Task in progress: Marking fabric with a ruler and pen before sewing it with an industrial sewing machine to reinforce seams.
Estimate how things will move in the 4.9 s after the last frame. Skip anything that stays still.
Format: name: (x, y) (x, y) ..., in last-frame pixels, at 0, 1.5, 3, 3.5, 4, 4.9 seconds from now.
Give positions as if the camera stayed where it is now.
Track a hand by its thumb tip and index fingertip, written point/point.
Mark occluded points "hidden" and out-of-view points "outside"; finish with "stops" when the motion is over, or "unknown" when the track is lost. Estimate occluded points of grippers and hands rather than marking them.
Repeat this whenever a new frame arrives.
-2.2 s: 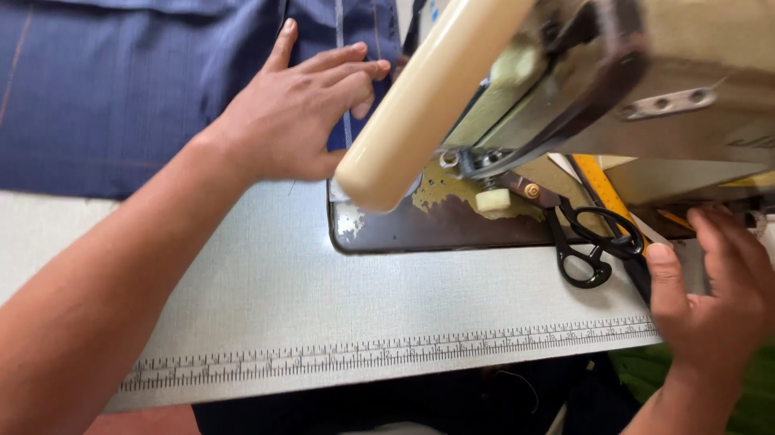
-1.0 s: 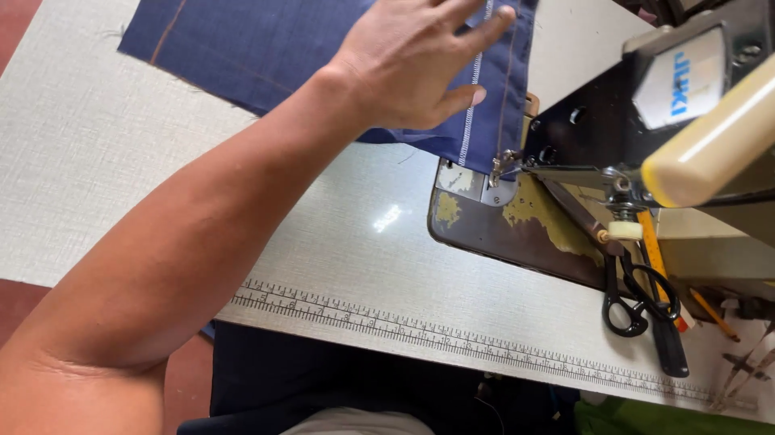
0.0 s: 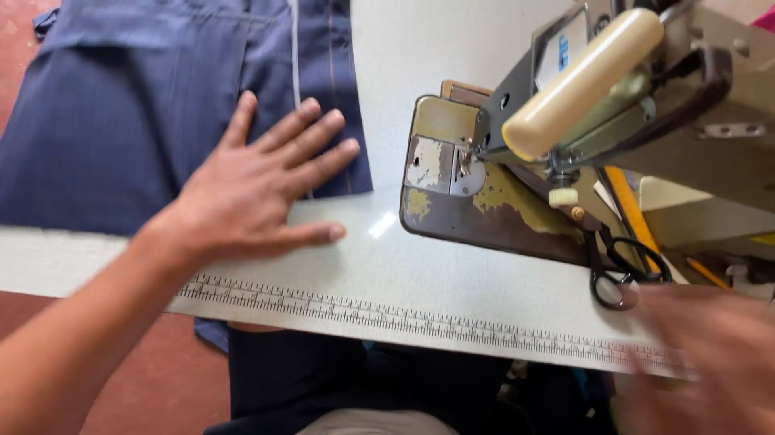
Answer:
navy blue fabric garment piece: (182, 109) (189, 215) (215, 231) stops
left hand: (347, 235)/(360, 142) (371, 332)/(358, 213) (377, 331)/(385, 226) (381, 324)/(389, 231) (381, 337)/(388, 225) (380, 342)/(384, 222)
right hand: (632, 342)/(637, 300) (419, 258)/(407, 247) (387, 283)/(389, 280) (386, 334)/(373, 329) (380, 287)/(378, 278) (402, 298)/(398, 286)

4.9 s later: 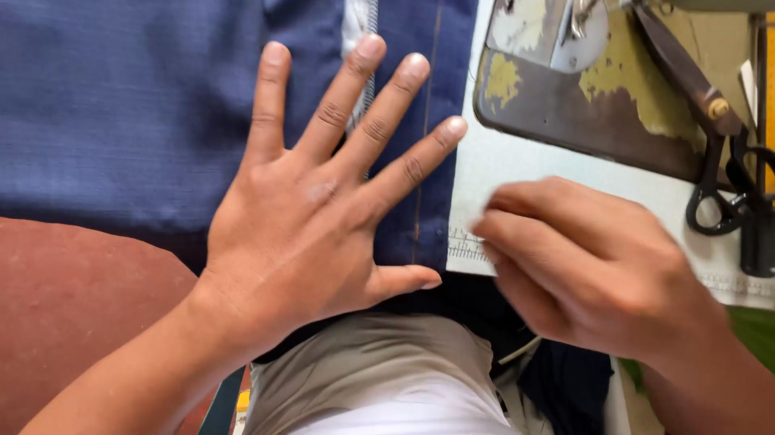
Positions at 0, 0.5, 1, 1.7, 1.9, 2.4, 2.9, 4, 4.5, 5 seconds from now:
navy blue fabric garment piece: (194, 115) (194, 115) (194, 115) (171, 114) (156, 100) (210, 89) (298, 119) (310, 118) (316, 112) (315, 120)
black-handled tailor's scissors: (718, 109) (718, 109) (718, 109) (718, 109) (718, 109) (718, 109) (718, 109) (697, 87) (674, 132) (507, 215)
left hand: (442, 284)/(465, 120) (449, 281)/(472, 114) (442, 280)/(457, 101) (430, 306)/(423, 68) (451, 315)/(438, 90) (504, 266)/(495, 118) (388, 291)/(459, 228) (470, 254)/(489, 186) (449, 233)/(464, 237) (447, 226)/(461, 234)
right hand: (493, 242)/(484, 222) (481, 233)/(480, 220) (452, 249)/(449, 250) (439, 224)/(432, 214) (762, 257)/(732, 267) (604, 254)/(635, 240) (520, 224)/(491, 194) (661, 112)/(712, 109) (705, 152)/(683, 111) (525, 207)/(564, 232)

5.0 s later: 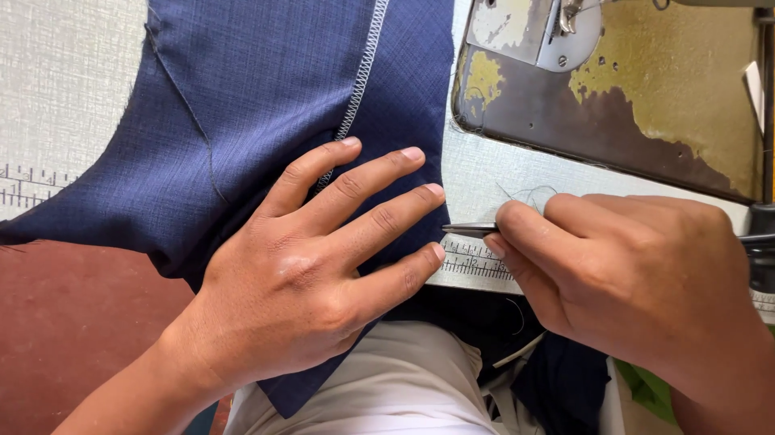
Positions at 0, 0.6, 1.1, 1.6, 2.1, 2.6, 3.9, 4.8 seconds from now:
navy blue fabric garment piece: (266, 133) (197, 117) (169, 129) (175, 110) stops
black-handled tailor's scissors: (487, 230) (500, 187) (457, 131) (451, 139) (449, 142) (449, 143) (443, 178) (437, 176)
left hand: (409, 250)/(428, 256) (401, 209)/(403, 126) (393, 191)/(400, 88) (401, 191)/(409, 83) (403, 194)/(414, 83) (405, 192)/(414, 83) (411, 213)/(411, 82) (411, 213)/(412, 86)
right hand: (505, 222)/(546, 250) (510, 182)/(549, 202) (463, 126)/(516, 148) (459, 134)/(510, 150) (461, 138)/(514, 154) (462, 144)/(514, 157) (447, 174)/(500, 193) (441, 173)/(492, 189)

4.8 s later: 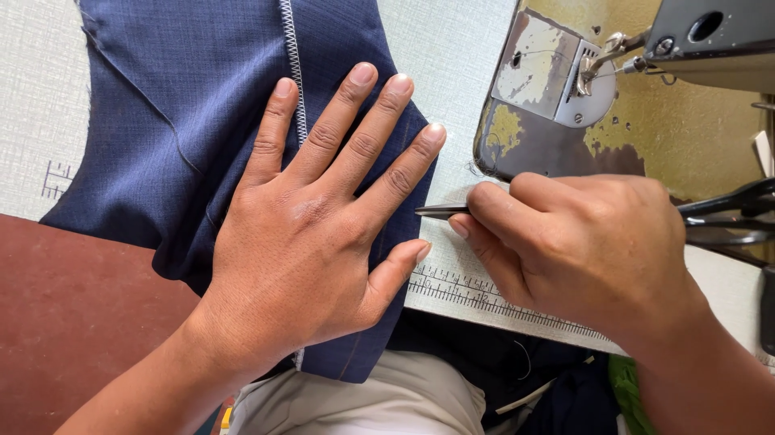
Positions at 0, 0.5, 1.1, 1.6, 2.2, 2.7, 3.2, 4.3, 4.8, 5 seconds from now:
navy blue fabric garment piece: (230, 133) (214, 138) (204, 131) (202, 134) (202, 134) (202, 134) (206, 145) (201, 138) (209, 140) (209, 140)
left hand: (433, 243)/(443, 131) (418, 272)/(432, 144) (417, 249)/(442, 130) (415, 251)/(440, 128) (417, 249)/(443, 126) (416, 251)/(445, 126) (424, 279)/(422, 169) (423, 262)/(437, 137) stops
right hand: (462, 209)/(509, 228) (467, 202)/(517, 224) (457, 200)/(508, 225) (457, 207)/(504, 225) (457, 202)/(513, 227) (452, 202)/(508, 226) (448, 198)/(508, 228) (454, 221)/(507, 237) (450, 217)/(508, 240) (450, 215)/(507, 237)

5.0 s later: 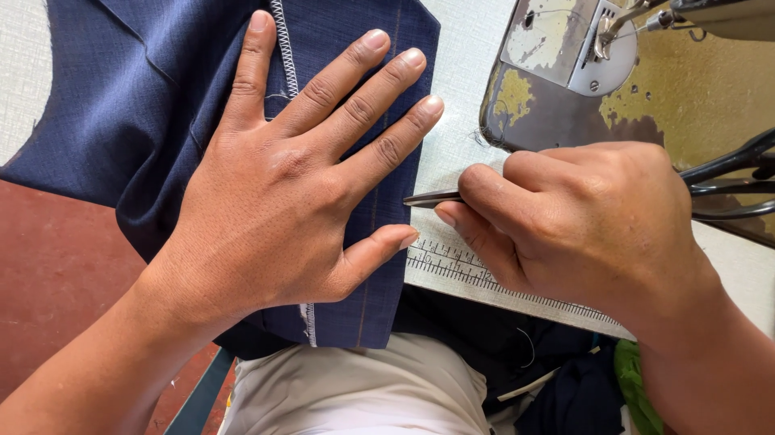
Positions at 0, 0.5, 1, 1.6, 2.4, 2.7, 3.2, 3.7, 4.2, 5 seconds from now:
navy blue fabric garment piece: (194, 99) (181, 105) (179, 109) (180, 105) (185, 145) (191, 148) stops
black-handled tailor's scissors: (448, 198) (453, 193) (471, 197) (461, 196) (480, 192) (477, 195) (470, 196) (476, 196) (475, 216) (474, 221)
left hand: (424, 233)/(440, 107) (426, 247)/(444, 94) (448, 245)/(461, 59) (442, 242)/(465, 59) (446, 242)/(443, 88) (452, 235)/(448, 86) (452, 233)/(454, 87) (451, 237)/(455, 86) (449, 271)/(461, 68) (447, 268)/(465, 66)
right hand: (449, 190)/(509, 214) (458, 187)/(518, 213) (472, 191)/(536, 217) (464, 188)/(525, 215) (480, 184)/(547, 213) (477, 186)/(547, 221) (471, 186)/(536, 215) (468, 188)/(537, 211) (470, 208)/(544, 233) (473, 209)/(543, 239)

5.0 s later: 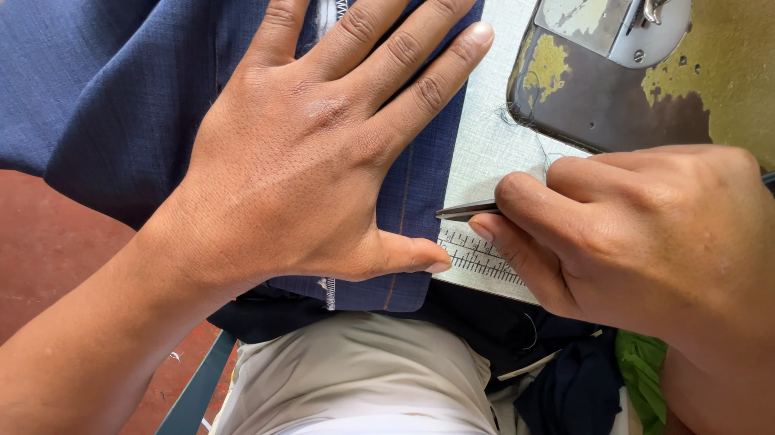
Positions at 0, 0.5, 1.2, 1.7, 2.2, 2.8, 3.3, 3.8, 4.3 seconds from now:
navy blue fabric garment piece: (163, 103) (161, 104) (177, 113) (172, 107) (172, 107) (172, 107) (163, 100) (162, 90) (162, 90)
black-handled tailor's scissors: (484, 210) (478, 204) (487, 199) (474, 198) (480, 207) (472, 204) (487, 202) (484, 218) (476, 217)
left hand: (454, 262)/(483, 30) (479, 270)/(487, 44) (450, 255)/(462, 84) (451, 261)/(464, 80) (454, 261)/(467, 77) (463, 275)/(476, 74) (449, 290)/(471, 68) (461, 277)/(481, 36) (450, 274)/(482, 36)
right hand: (484, 197)/(561, 232) (478, 196)/(554, 224) (482, 194)/(562, 222) (471, 187)/(556, 225) (476, 201)/(554, 226) (466, 198)/(547, 221) (482, 195)/(561, 220) (477, 211)/(563, 237) (472, 210)/(554, 233)

